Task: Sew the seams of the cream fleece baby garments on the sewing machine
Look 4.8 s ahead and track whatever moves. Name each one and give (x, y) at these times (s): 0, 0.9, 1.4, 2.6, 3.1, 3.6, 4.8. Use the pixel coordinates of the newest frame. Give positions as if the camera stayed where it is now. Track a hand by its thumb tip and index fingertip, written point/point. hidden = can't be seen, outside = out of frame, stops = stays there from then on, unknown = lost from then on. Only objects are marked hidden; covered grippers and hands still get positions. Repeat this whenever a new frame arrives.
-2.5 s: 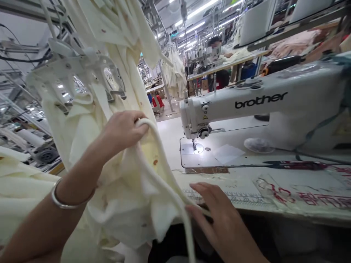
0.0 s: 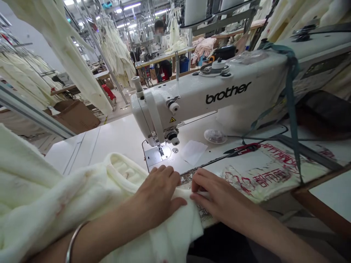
cream fleece baby garment: (110, 205) (116, 200) (115, 199) hidden hidden (123, 193) (124, 189)
left hand: (180, 199)/(176, 189) (186, 189)/(179, 189) (184, 193)/(181, 194) unknown
right hand: (198, 192)/(197, 196) (195, 187)/(197, 188) (196, 193)/(192, 191) unknown

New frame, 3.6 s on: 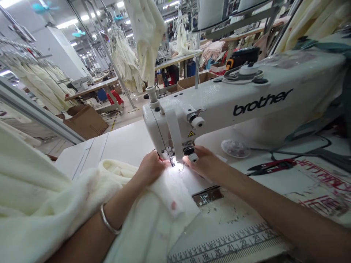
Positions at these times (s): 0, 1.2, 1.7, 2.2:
cream fleece baby garment: (132, 212) (133, 207) (132, 205) outside

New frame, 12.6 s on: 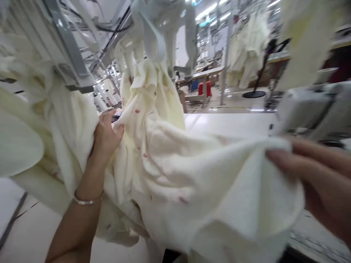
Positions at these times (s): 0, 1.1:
cream fleece baby garment: (197, 183) (201, 171)
left hand: (124, 127)/(121, 116) (207, 69)/(196, 94)
right hand: (255, 151)/(243, 154) (237, 194)/(238, 202)

